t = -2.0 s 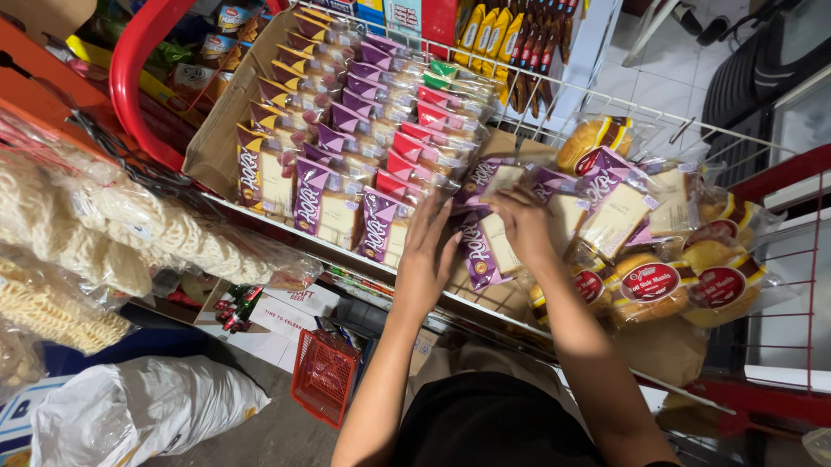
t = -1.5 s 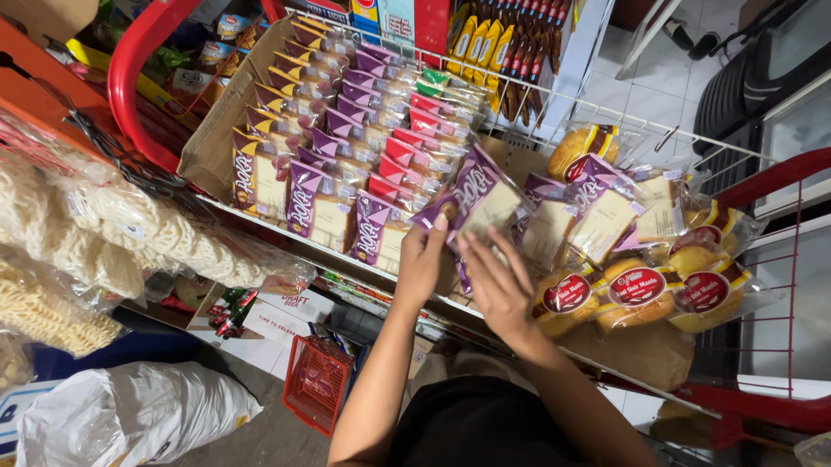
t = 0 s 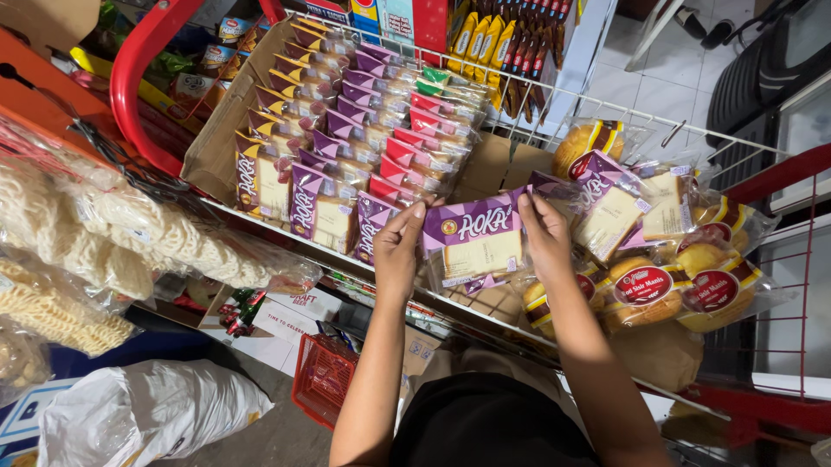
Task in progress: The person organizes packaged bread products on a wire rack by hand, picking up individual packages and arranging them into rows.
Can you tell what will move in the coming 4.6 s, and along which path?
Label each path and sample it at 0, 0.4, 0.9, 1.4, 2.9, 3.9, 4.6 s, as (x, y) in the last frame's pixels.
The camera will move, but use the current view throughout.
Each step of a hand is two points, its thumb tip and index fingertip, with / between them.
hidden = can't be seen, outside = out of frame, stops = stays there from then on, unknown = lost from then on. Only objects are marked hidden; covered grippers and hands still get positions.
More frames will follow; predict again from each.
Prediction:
purple Aoka bread packet: (476, 237) (477, 238) (496, 245) (486, 220) (536, 130) (525, 131) (522, 128)
purple Aoka bread packet: (556, 208) (556, 208) (556, 208) (556, 208) (556, 208) (556, 208) (563, 222)
left hand: (420, 209)/(431, 200) (416, 212)/(429, 204) (513, 258)/(503, 201) (482, 211)/(474, 206) (519, 84)/(524, 75) (509, 81)/(514, 77) (561, 190)/(562, 170)
right hand: (522, 201)/(509, 196) (529, 201)/(514, 206) (523, 223)/(517, 210) (537, 205)/(550, 175) (574, 106)/(571, 101) (570, 101)/(578, 100) (586, 182)/(593, 170)

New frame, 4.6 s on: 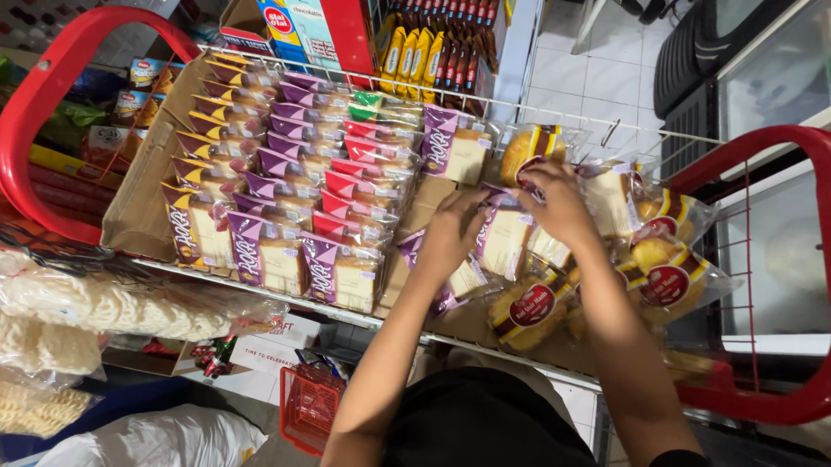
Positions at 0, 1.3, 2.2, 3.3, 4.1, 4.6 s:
purple Aoka bread packet: (503, 235) (469, 187) (302, 282) (321, 346) (330, 342) (332, 324)
left hand: (485, 213)/(484, 192) (442, 199)/(439, 182) (248, 326)/(258, 302) (253, 383)/(275, 367) (258, 374)/(262, 358) (257, 373)/(258, 353)
right hand: (516, 193)/(521, 179) (513, 193)/(513, 184) (322, 249)/(321, 249) (334, 308)/(324, 302) (327, 289)/(314, 301) (336, 268)/(330, 284)

